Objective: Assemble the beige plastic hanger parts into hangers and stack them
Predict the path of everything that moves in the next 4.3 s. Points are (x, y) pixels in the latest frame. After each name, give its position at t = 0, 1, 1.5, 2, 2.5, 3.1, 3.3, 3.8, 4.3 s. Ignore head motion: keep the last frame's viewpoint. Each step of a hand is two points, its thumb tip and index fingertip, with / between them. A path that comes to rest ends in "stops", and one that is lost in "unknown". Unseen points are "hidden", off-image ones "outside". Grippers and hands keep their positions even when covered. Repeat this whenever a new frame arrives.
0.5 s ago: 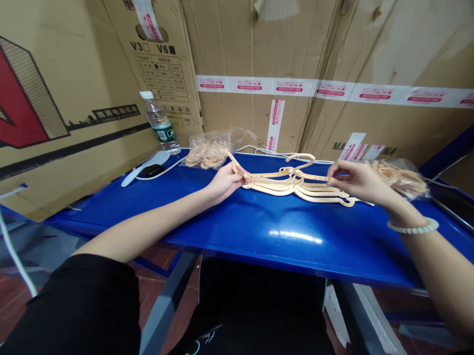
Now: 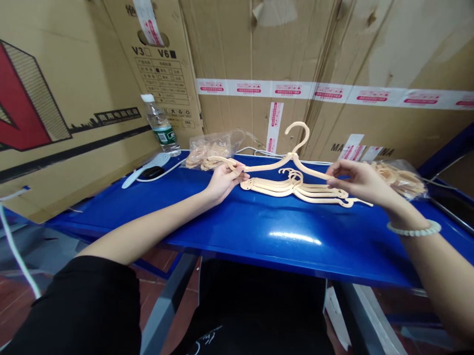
beige plastic hanger: (292, 158) (297, 185) (290, 173) (288, 169) (290, 167) stops
stack of beige plastic hangers: (295, 188) (295, 194) (287, 180) (286, 175) (288, 174) stops
left hand: (246, 165)/(241, 167) (260, 204)/(265, 203) (257, 203)/(261, 186) (255, 194)/(259, 180) (253, 192)/(255, 181) (256, 193)/(260, 180) (255, 191)/(258, 181) (255, 199)/(264, 198) (251, 190)/(253, 195)
right hand: (325, 182)/(328, 178) (337, 208)/(338, 208) (324, 190)/(321, 191) (323, 185)/(319, 184) (321, 187)/(318, 189) (323, 194)/(319, 186) (323, 194)/(318, 186) (336, 203)/(338, 207) (340, 205)/(336, 210)

